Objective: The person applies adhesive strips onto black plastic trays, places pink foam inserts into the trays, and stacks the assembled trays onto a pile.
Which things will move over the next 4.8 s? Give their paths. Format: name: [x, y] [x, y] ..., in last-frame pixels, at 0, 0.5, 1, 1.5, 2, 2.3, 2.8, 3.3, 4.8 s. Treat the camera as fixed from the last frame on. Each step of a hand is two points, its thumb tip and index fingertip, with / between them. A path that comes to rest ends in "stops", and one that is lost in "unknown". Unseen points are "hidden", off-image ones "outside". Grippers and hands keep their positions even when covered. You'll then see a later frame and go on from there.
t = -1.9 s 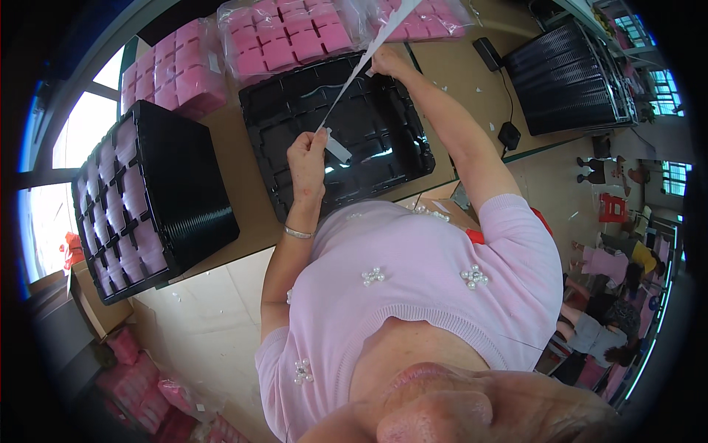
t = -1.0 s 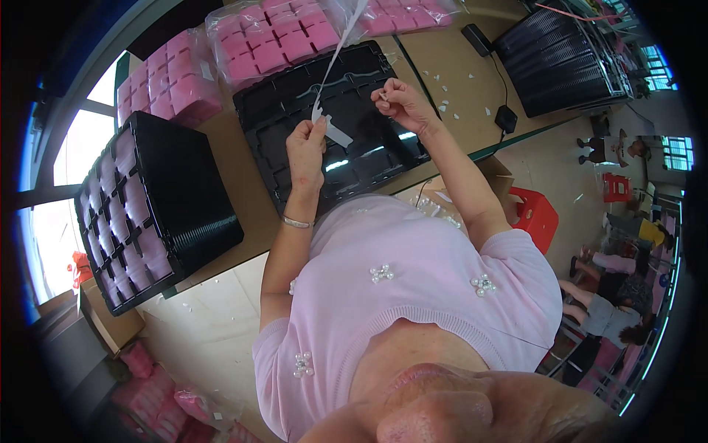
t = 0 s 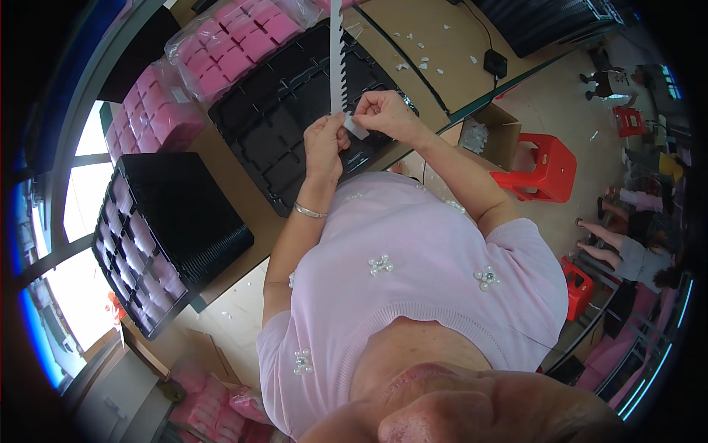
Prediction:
long white notched adhesive strip: [336, 60] [304, 74] [285, 81] [301, 78] [286, 80] [306, 75] [324, 78] [267, 111] [243, 213]
left hand: [344, 113]/[342, 124] [321, 121]/[322, 133] [316, 124]/[319, 136] [318, 121]/[321, 133] [325, 120]/[325, 135] [331, 121]/[328, 135] [334, 119]/[334, 130] [316, 132]/[321, 144] [365, 209]/[360, 204]
right hand: [353, 122]/[356, 121] [384, 99]/[387, 98] [385, 97]/[387, 95] [386, 114]/[384, 112] [359, 107]/[359, 104] [337, 121]/[340, 122] [344, 127]/[349, 126] [343, 140]/[345, 139] [306, 180]/[302, 177]

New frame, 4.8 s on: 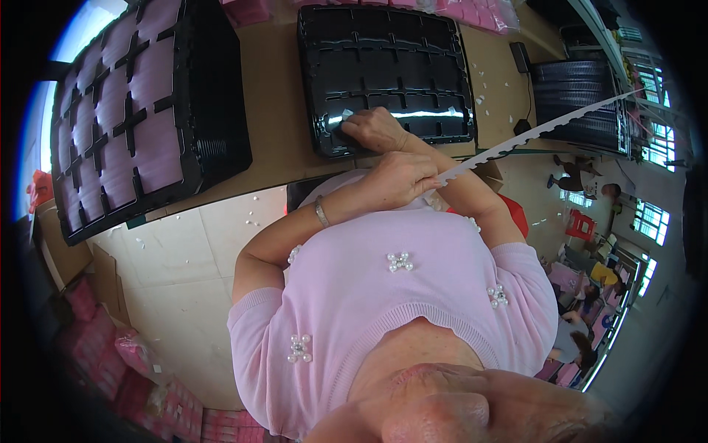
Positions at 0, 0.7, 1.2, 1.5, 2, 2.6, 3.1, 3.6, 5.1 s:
long white notched adhesive strip: [529, 135] [563, 79] [569, 69] [573, 40] [519, 56] stops
pink foam insert sheet: [360, 2] [360, 2] [360, 2] [360, 2] [360, 2] [360, 2] outside outside [410, 60]
white backing paper scrap: hidden [492, 139] [489, 170] hidden hidden hidden hidden hidden hidden
left hand: [438, 185]/[430, 179] [473, 105]/[459, 114] [489, 93]/[482, 99] [489, 97]/[479, 101] [447, 106]/[443, 81] [345, 109]/[345, 101] [318, 111]/[317, 105] [364, 4]/outside [361, 105]/[365, 100]
right hand: [355, 130]/[354, 126] [498, 133]/[494, 132] [499, 168]/[496, 167] [524, 150]/[521, 146] [508, 33]/[503, 27] outside outside outside [458, 113]/[459, 111]

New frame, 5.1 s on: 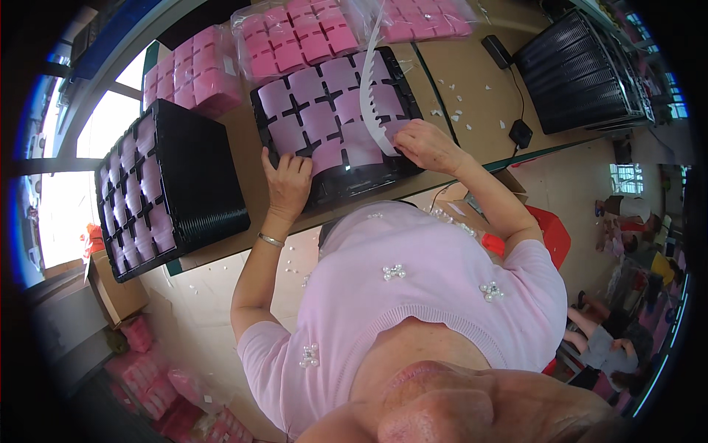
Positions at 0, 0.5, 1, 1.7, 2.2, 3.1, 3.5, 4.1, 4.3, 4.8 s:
black plastic tray: [337, 124] [337, 124] [337, 124] [337, 124] [337, 124] [337, 124] [340, 130] [278, 154] [207, 199] [135, 209]
pink foam insert sheet: [332, 115] [330, 124] [340, 126] [340, 128] [342, 129] [340, 126] [340, 129] [277, 153] [205, 198] [134, 209]
left hand: [307, 167]/[307, 162] [311, 171]/[311, 169] [320, 192]/[313, 184] [273, 123]/[273, 103] [276, 112]/[274, 103] [303, 181]/[252, 158] [262, 155]/[263, 160] [169, 187]/[183, 192] [120, 226]/[137, 232] [90, 233]/[103, 239]
right hand: [402, 147]/[401, 144] [406, 146]/[406, 144] [409, 155]/[410, 150] [402, 80]/[386, 70] [390, 72]/[376, 68] [409, 144]/[431, 105] [404, 100]/[411, 98] [383, 102]/[380, 109] [320, 112]/[322, 121] [163, 165]/[197, 153]

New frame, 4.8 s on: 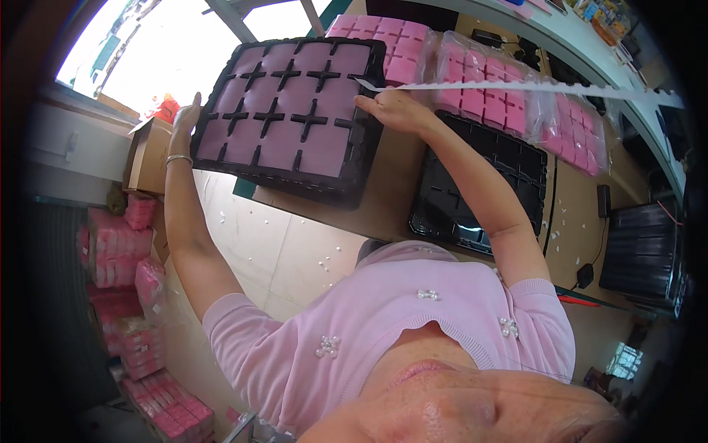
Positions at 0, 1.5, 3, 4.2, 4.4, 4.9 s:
long white notched adhesive strip: [514, 85] [564, 172] [536, 174] [586, 194] [587, 188] [590, 197]
black plastic tray: [288, 109] [298, 98] stops
pink foam insert sheet: [287, 107] [297, 97] stops
left hand: [205, 88]/[208, 105] [549, 205]/[544, 193] [516, 201]/[513, 203] [496, 226]/[491, 223] stops
right hand: [361, 101]/[388, 119] [498, 246]/[494, 246] [519, 212]/[519, 209] [458, 136]/[461, 132] [461, 133]/[462, 132] [457, 141]/[459, 140]

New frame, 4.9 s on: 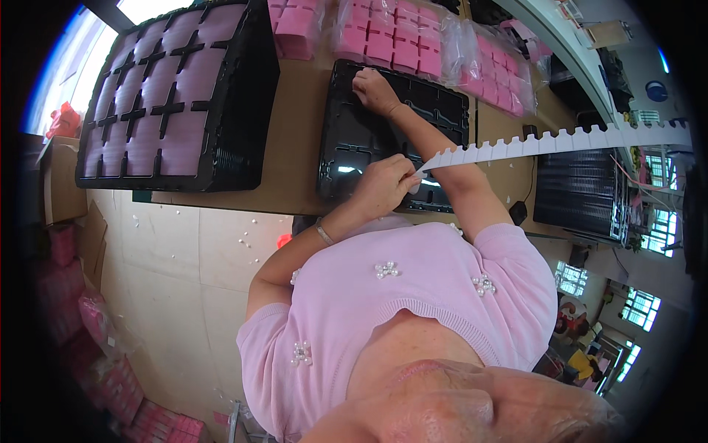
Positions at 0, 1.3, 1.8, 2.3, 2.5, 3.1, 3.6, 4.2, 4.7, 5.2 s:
long white notched adhesive strip: [529, 146] [468, 114] [454, 96] [466, 99] [461, 95] [448, 88] [458, 100] [449, 127] [434, 113] [427, 117]
left hand: [417, 180]/[410, 178] [435, 141]/[429, 149] [422, 128]/[417, 139] [416, 130]/[411, 142] unknown
right hand: [357, 90]/[359, 89] [438, 159]/[444, 161] [457, 110]/[457, 111] [443, 103]/[447, 101] [439, 102]/[442, 98] [461, 124]/[464, 126] [447, 158]/[445, 157] [427, 184]/[426, 183] [448, 187]/[450, 186] [444, 177]/[446, 177]

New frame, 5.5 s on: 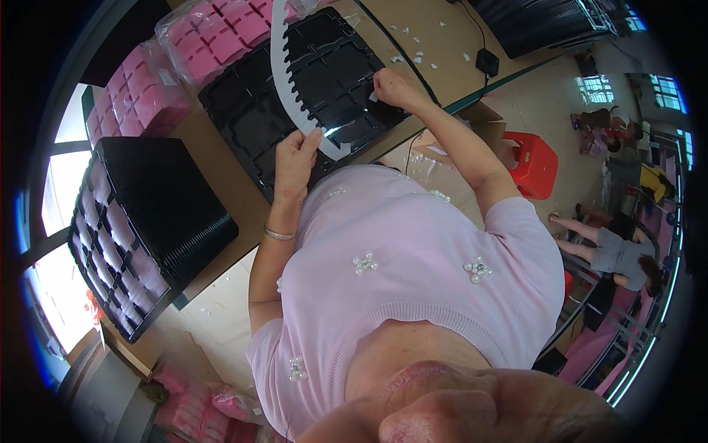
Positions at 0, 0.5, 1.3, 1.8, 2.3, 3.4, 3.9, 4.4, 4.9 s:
long white notched adhesive strip: [279, 72] [277, 70] [258, 80] [293, 69] [377, 42] [363, 55] [298, 65] outside outside
white backing paper scrap: hidden hidden hidden hidden hidden hidden hidden [458, 75] [471, 124]
left hand: [319, 130]/[317, 146] [312, 123]/[313, 136] [303, 115]/[309, 126] [301, 116]/[304, 128] [385, 179]/[367, 173] [372, 174]/[363, 167] [338, 114]/[338, 120] [415, 63]/[413, 72] [411, 58]/[407, 63]
right hand: [380, 88]/[380, 87] [378, 103]/[381, 104] [318, 121]/[323, 119] [324, 137]/[328, 135] [283, 153]/[283, 149] [299, 157]/[299, 156] [345, 127]/[345, 129] [466, 97]/[464, 101] [479, 116]/[477, 118]

